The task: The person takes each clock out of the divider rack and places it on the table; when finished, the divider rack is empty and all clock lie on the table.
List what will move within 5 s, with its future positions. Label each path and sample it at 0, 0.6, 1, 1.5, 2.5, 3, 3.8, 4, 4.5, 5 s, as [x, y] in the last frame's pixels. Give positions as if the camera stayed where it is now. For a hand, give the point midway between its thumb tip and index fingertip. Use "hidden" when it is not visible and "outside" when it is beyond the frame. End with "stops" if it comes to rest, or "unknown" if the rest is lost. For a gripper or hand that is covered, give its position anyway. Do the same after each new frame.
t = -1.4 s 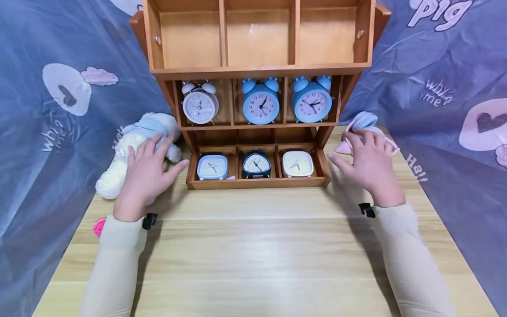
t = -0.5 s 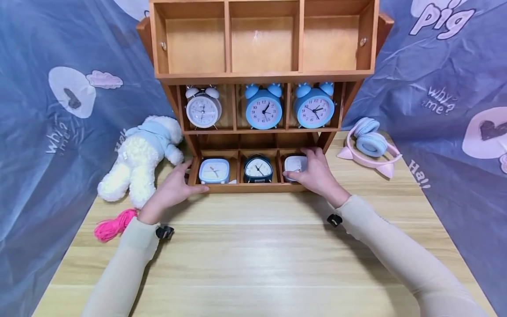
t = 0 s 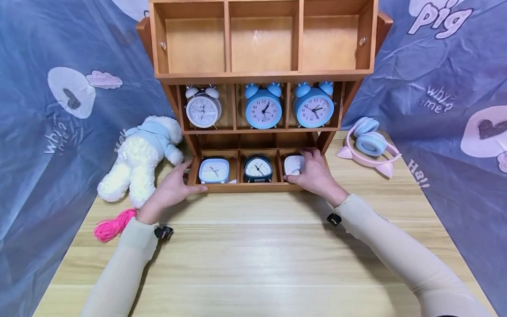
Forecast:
white square alarm clock: [299, 167] [298, 167] [299, 165] [301, 162] [313, 160] [329, 161] [352, 167] [354, 170] [353, 176] [352, 177]
right hand: [300, 164] [300, 165] [301, 165] [305, 160] [319, 159] [334, 159] [358, 163] [360, 166] [357, 169] [356, 170]

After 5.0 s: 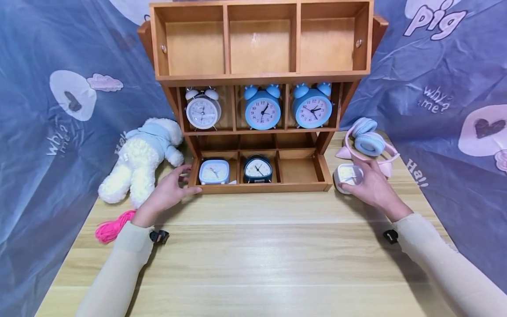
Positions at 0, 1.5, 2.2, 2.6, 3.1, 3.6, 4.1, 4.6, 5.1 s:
right hand: [356, 170] [352, 167] [320, 167] [304, 169] [282, 168] [268, 167] [259, 167] [254, 167] [252, 169]

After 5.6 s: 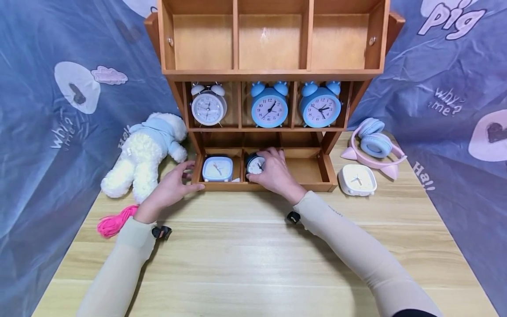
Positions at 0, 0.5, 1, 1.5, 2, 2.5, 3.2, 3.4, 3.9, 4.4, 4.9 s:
dark green twin-bell alarm clock: [260, 166] [260, 163] [263, 161] [270, 161] [279, 163] [290, 166] [306, 168] [311, 169] [325, 170] [343, 173] [362, 174]
right hand: [257, 166] [258, 162] [262, 159] [269, 158] [279, 161] [289, 163] [306, 165] [312, 166] [326, 167] [345, 170] [365, 170]

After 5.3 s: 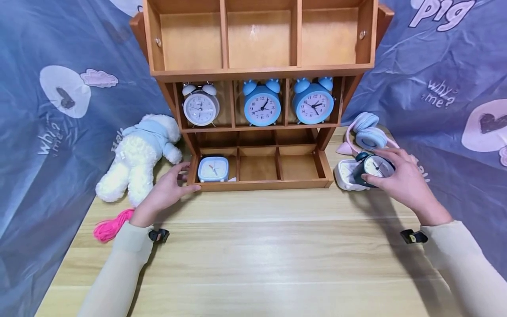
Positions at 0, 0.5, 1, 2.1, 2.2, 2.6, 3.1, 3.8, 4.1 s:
dark green twin-bell alarm clock: [375, 169] [391, 172] [395, 175] [392, 178] stops
right hand: [377, 164] [395, 164] [399, 168] [396, 172] [395, 173] [394, 174] [398, 170] [391, 168] [382, 168]

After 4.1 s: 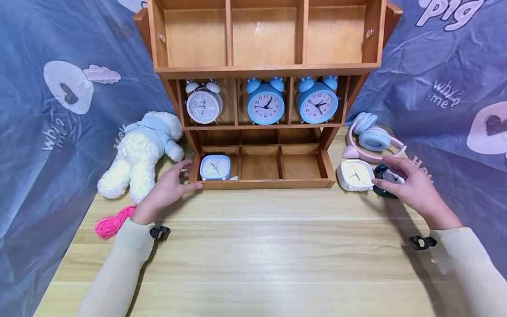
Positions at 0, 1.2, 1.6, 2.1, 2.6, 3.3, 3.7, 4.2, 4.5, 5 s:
right hand: [385, 169] [338, 170] [309, 171] [279, 170] [261, 163] [238, 163] [226, 165] [216, 163] stops

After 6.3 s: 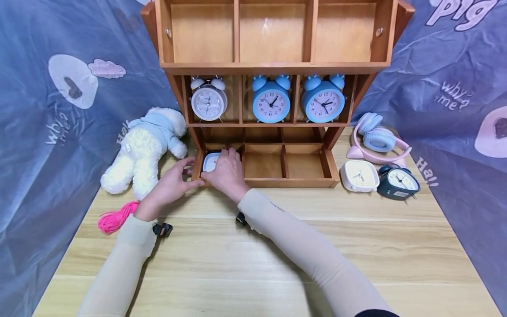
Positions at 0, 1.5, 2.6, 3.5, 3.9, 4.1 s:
light blue square alarm clock: [217, 165] [213, 158] [213, 169] [213, 189] [212, 200] [213, 201]
right hand: [214, 163] [212, 157] [211, 168] [211, 190] [209, 200] [212, 201]

